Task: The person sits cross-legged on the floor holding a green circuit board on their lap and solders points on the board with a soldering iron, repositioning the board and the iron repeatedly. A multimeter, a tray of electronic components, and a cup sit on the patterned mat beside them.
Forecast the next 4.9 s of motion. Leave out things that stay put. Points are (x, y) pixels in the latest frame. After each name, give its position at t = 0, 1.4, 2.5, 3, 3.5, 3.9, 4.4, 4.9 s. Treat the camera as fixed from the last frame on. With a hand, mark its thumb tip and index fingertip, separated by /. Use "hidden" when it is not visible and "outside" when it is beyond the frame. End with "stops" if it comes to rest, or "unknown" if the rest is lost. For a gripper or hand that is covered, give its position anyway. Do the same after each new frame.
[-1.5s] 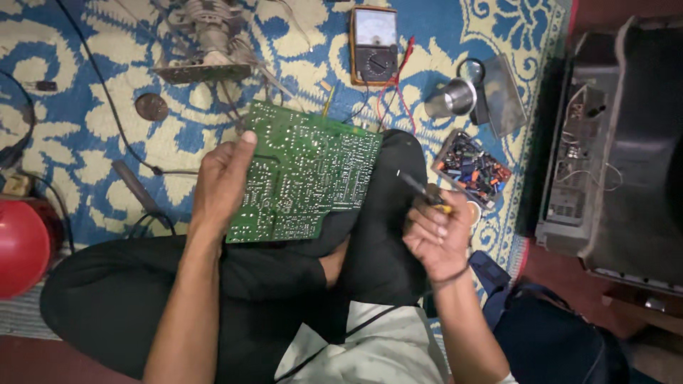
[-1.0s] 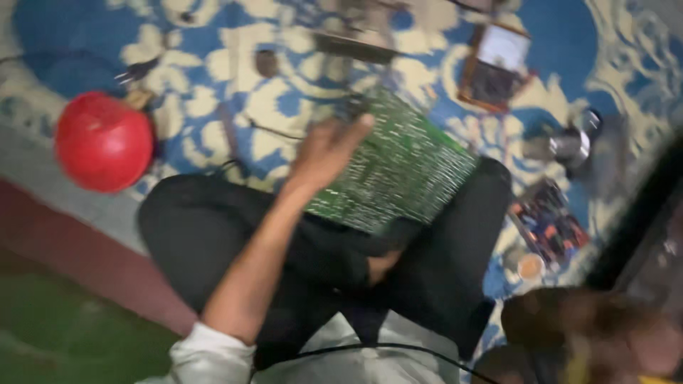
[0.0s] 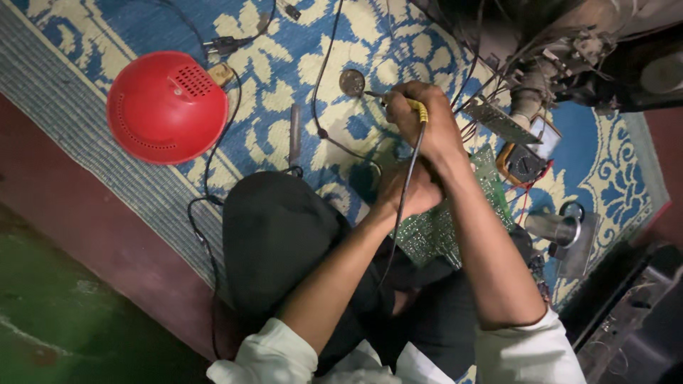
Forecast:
green circuit board: (448, 213) (453, 213) (449, 211) (447, 221) (492, 250) (510, 263) (513, 259) (499, 249)
yellow-handled soldering iron: (393, 100) (399, 105) (386, 104) (500, 227) (585, 319) (600, 303) (576, 286) (560, 278)
left hand: (439, 180)/(429, 181) (443, 186)/(434, 183) (432, 184)/(426, 183) (454, 188)/(433, 186) (497, 209)/(472, 219) (518, 223)/(501, 222) (518, 221)/(503, 221) (503, 209)/(482, 211)
right hand: (393, 98)/(390, 106) (401, 99)/(391, 104) (385, 99)/(376, 105) (535, 241)/(504, 216) (596, 328)/(590, 323) (615, 307)/(610, 312) (586, 287)/(583, 283) (563, 282)/(567, 273)

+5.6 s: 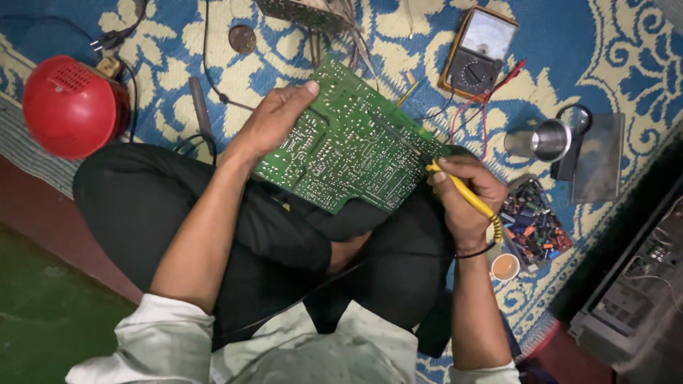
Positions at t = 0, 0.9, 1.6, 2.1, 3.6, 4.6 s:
green circuit board: (347, 143) (340, 138) (338, 133) (338, 134) (331, 134) (331, 132)
yellow-handled soldering iron: (435, 169) (450, 136) (455, 138) (451, 144) (452, 134) (453, 133)
left hand: (312, 87)/(327, 109) (313, 85)/(322, 108) (313, 79)/(300, 114) (315, 79)/(295, 116) stops
right hand: (440, 175)/(442, 165) (465, 132)/(455, 128) (470, 137)/(461, 129) (464, 146)/(460, 138) (466, 130)/(457, 125) (465, 133)/(458, 124)

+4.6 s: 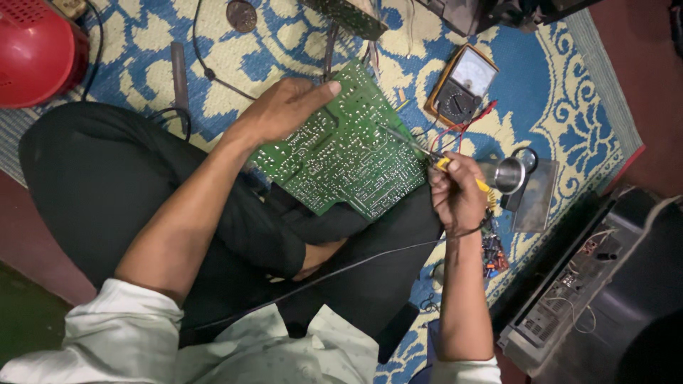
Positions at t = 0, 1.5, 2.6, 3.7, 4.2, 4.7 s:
yellow-handled soldering iron: (445, 164) (443, 161) (470, 117) (460, 102) (456, 102) (450, 100)
right hand: (456, 166)/(450, 157) (456, 161)/(449, 155) (486, 104)/(476, 102) (476, 86)/(466, 87) (464, 88)/(460, 84) (458, 94)/(452, 86)

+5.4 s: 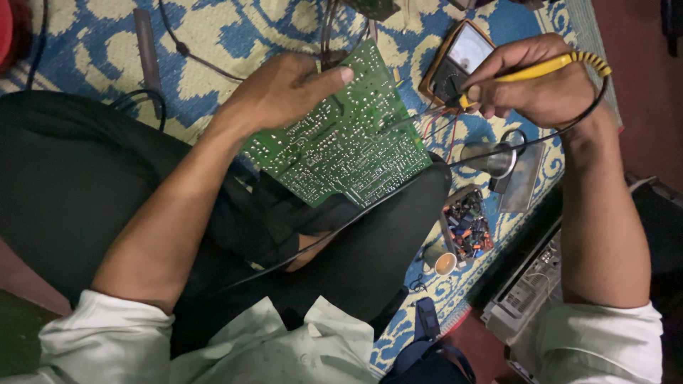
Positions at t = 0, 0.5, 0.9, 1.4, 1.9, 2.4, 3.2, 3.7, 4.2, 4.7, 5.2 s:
green circuit board: (338, 133) (339, 132) (340, 138) (341, 141) (340, 140) (334, 147) (340, 167) (342, 166) (343, 164) (340, 166) (336, 165)
yellow-handled soldering iron: (468, 99) (466, 101) (459, 113) (454, 117) (454, 116) (490, 157) (394, 247) (393, 247) (393, 250) (385, 250) (378, 254)
left hand: (348, 79)/(314, 105) (342, 78)/(307, 101) (336, 85)/(300, 104) (329, 86)/(289, 108) (327, 84)/(288, 110) (322, 88)/(284, 112) (318, 110)/(318, 120) (321, 108)/(319, 126) (323, 107)/(322, 122) (319, 109)/(318, 128) (315, 108)/(315, 122)
right hand: (477, 93)/(469, 84) (478, 96)/(470, 90) (469, 103)/(465, 106) (466, 108)/(459, 107) (466, 106)/(461, 107) (514, 152)/(507, 155) (395, 251)/(400, 249) (389, 248)/(401, 250) (390, 249)/(400, 253) (384, 250)/(391, 253) (376, 254)/(383, 259)

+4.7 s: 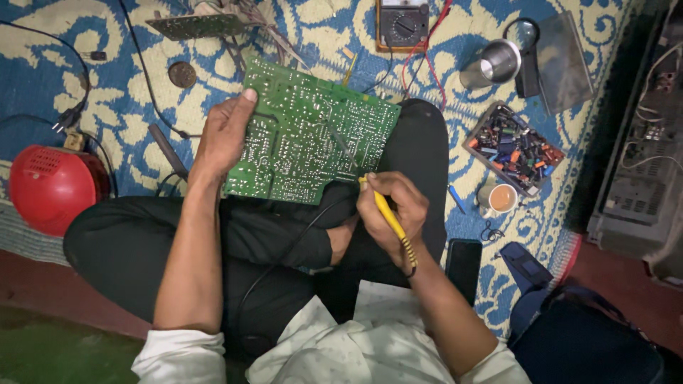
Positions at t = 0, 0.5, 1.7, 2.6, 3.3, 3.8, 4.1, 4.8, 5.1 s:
green circuit board: (304, 132) (302, 133) (309, 129) (304, 126) (316, 121) (313, 118) stops
yellow-handled soldering iron: (366, 182) (360, 189) hidden (433, 151) stops
left hand: (249, 94)/(269, 111) (247, 95)/(266, 108) (253, 90)/(273, 102) (248, 88)/(265, 99) (257, 84)/(277, 94) stops
right hand: (366, 184)/(372, 183) (357, 190)/(366, 192) (623, 345)/(601, 329) (445, 149)/(441, 150) (440, 150)/(437, 148) (443, 148)/(439, 150) (444, 149)/(440, 151) (437, 153)/(436, 153) (436, 153)/(437, 152)

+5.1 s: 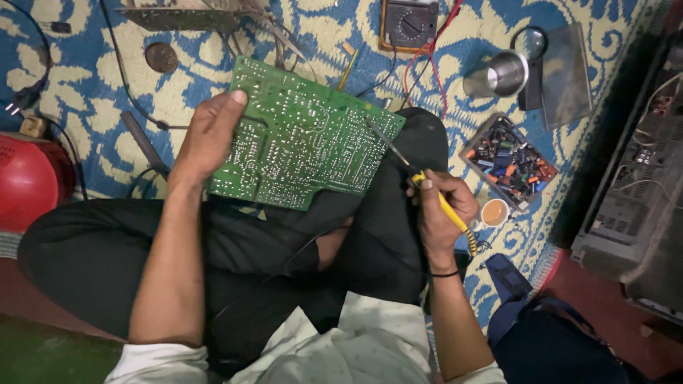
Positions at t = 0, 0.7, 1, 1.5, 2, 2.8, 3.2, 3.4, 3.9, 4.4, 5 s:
green circuit board: (300, 134) (298, 135) (298, 135) (298, 136) (298, 136) (298, 137) (297, 136) (296, 136) (297, 135) (291, 133) (286, 133)
yellow-handled soldering iron: (419, 179) (411, 187) (416, 183) (420, 182) (422, 180) (426, 183) (423, 178) (425, 179) (440, 183) (406, 166) (406, 160)
left hand: (241, 95)/(259, 108) (241, 95)/(258, 113) (242, 96)/(259, 114) (241, 95)/(259, 112) (241, 96)/(258, 112) (241, 98)/(258, 113) (241, 97)/(255, 119) (240, 97)/(255, 117) (242, 97)/(248, 123) (243, 94)/(242, 122) (242, 93)/(237, 124)
right hand: (428, 181)/(428, 180) (414, 192)/(418, 187) (423, 184)/(423, 182) (431, 182)/(428, 179) (434, 180)/(429, 178) (440, 181)/(434, 183) (438, 178)/(431, 178) (438, 177)/(432, 179) (456, 182)/(451, 185) (422, 162)/(416, 162) (422, 154)/(415, 157)

